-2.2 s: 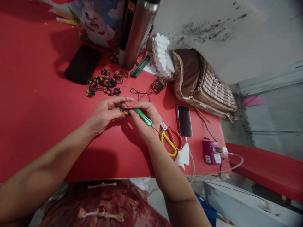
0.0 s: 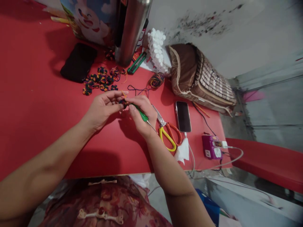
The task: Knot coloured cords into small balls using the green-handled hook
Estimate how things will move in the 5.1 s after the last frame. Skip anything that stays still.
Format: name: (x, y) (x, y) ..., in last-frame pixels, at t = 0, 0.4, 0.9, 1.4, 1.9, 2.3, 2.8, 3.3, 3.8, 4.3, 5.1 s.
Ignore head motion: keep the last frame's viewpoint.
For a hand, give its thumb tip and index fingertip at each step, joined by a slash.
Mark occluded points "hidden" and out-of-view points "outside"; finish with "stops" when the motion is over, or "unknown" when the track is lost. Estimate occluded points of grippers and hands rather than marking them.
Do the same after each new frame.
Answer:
green-handled crochet hook: (142, 115) (143, 112) (145, 115) (147, 113) (145, 115) (146, 115) (143, 116) (145, 118) (146, 121) (149, 120) (154, 116)
small dark and orange cord knot: (124, 103) (124, 107) (126, 107) (130, 103) (127, 105) (127, 104) (125, 101) (125, 104) (123, 109) (128, 107) (125, 103)
left hand: (128, 106)/(127, 95) (127, 113)/(131, 95) (125, 111)/(130, 92) (128, 109)/(132, 95) (130, 106)/(132, 95) (132, 106)/(130, 94) (129, 106)/(132, 92) (129, 106)/(131, 92) (130, 113)/(136, 92) (133, 111)/(133, 92) (131, 109)/(128, 87)
right hand: (130, 107)/(123, 102) (128, 107)/(124, 101) (130, 105)/(129, 105) (133, 102)/(134, 102) (131, 104)/(132, 104) (130, 104)/(133, 103) (129, 105)/(130, 103) (134, 105)/(130, 102) (130, 106)/(125, 104) (133, 103)/(129, 101) (137, 102)/(138, 102)

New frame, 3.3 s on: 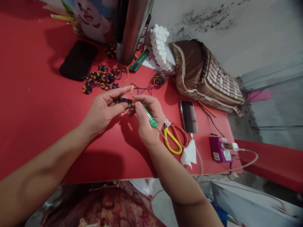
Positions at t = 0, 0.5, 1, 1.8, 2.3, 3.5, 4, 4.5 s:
green-handled crochet hook: (150, 117) (151, 121) (154, 120) (160, 115) (152, 120) (155, 113) (157, 114) (152, 113)
small dark and orange cord knot: (128, 103) (125, 108) (131, 105) (127, 101) (128, 102) (131, 107) (132, 103) (131, 102)
left hand: (131, 104)/(134, 89) (133, 112)/(139, 90) (136, 109)/(136, 90) (134, 108)/(131, 83) (132, 107)/(133, 83) (136, 112)/(136, 90) (137, 109)/(135, 88) (135, 105)/(131, 87)
right hand: (137, 103)/(133, 100) (133, 104)/(127, 102) (137, 101)/(132, 99) (141, 100)/(142, 100) (138, 104)/(131, 102) (134, 104)/(134, 101) (138, 101)/(134, 99) (140, 101)/(138, 96)

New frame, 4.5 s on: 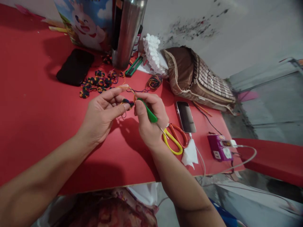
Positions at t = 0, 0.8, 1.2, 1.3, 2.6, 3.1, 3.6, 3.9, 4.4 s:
green-handled crochet hook: (150, 113) (155, 113) (145, 102) (145, 103) (159, 107) stops
left hand: (133, 106)/(128, 88) (135, 107)/(129, 85) (134, 111)/(131, 89) (134, 112)/(132, 89) (133, 105)/(133, 89) (133, 105)/(134, 90) (133, 104)/(135, 94) stops
right hand: (137, 101)/(134, 97) (141, 101)/(136, 99) (147, 93)/(139, 97) (148, 92)/(139, 99) (167, 82)/(146, 107) (164, 82)/(145, 104) (160, 85)/(144, 102) (159, 86)/(143, 103) (157, 86)/(143, 103)

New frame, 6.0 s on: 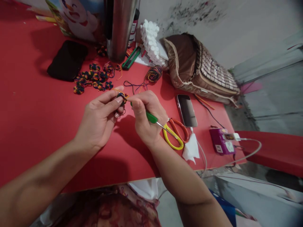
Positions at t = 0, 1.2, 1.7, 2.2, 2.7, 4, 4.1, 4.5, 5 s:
green-handled crochet hook: (149, 116) (142, 109) (138, 113) (135, 115) (133, 116) (154, 105) (156, 102) (154, 109) (144, 117)
left hand: (123, 99)/(125, 89) (125, 96)/(120, 77) (126, 94)/(117, 72) (125, 94)/(115, 78) (123, 96)/(114, 66) (117, 103)/(130, 75) (120, 104)/(130, 76) (122, 97)/(125, 81) (121, 95)/(127, 80)
right hand: (132, 100)/(126, 103) (124, 104)/(118, 94) (121, 108)/(114, 97) (120, 109)/(114, 99) (120, 107)/(117, 98) (134, 98)/(133, 100) (137, 96)/(137, 99) (133, 99)/(128, 104) (127, 107)/(121, 108)

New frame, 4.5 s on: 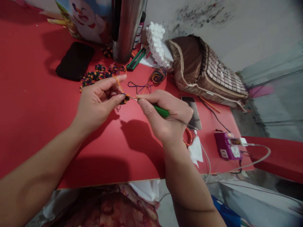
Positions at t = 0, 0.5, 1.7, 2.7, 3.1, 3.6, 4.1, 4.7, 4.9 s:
green-handled crochet hook: (158, 110) (147, 117) (152, 98) (148, 100) (145, 100) (147, 98) (147, 98) (143, 100) (142, 100)
small dark and orange cord knot: (124, 98) (120, 99) (126, 99) (127, 97) (122, 93) (124, 94) (124, 93) stops
left hand: (126, 97)/(130, 81) (125, 95)/(132, 80) (130, 101)/(128, 80) (133, 97)/(127, 79) (127, 95)/(126, 76) (130, 98)/(128, 79) (129, 85)/(128, 81) (124, 93)/(124, 81) (124, 94)/(122, 75)
right hand: (137, 99)/(132, 104) (131, 107)/(125, 108) (146, 90)/(140, 92) (143, 88)/(136, 90) (140, 89)/(133, 91) (144, 85)/(137, 90) (142, 86)/(136, 90) (139, 88)/(132, 92) (137, 89)/(130, 93)

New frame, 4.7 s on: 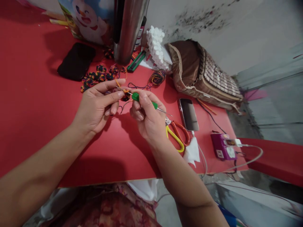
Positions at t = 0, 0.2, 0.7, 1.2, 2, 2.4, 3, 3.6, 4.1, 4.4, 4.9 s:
green-handled crochet hook: (144, 100) (143, 101) (145, 100) (146, 107) (155, 108) (157, 109) (158, 103) (147, 98) (145, 100) (147, 106) (147, 99)
small dark and orange cord knot: (125, 95) (123, 95) (126, 99) (129, 97) (121, 97) (117, 98) (121, 100) (130, 96) (123, 97) (124, 98) (127, 102)
left hand: (125, 93)/(126, 82) (125, 94)/(124, 76) (131, 99)/(129, 79) (137, 97)/(130, 80) (126, 100)/(128, 73) (121, 98)/(129, 77) (127, 99)/(132, 79) (132, 98)/(133, 85) (130, 100)/(128, 82) (131, 101)/(128, 83) (133, 108)/(134, 84)
right hand: (140, 89)/(133, 92) (138, 90)/(131, 93) (141, 89)/(134, 94) (136, 100)/(129, 95) (142, 98)/(134, 96) (143, 98)/(135, 100) (150, 92)/(144, 98) (146, 87)/(140, 90) (142, 88)/(135, 92) (138, 95)/(132, 94) (155, 81)/(137, 93)

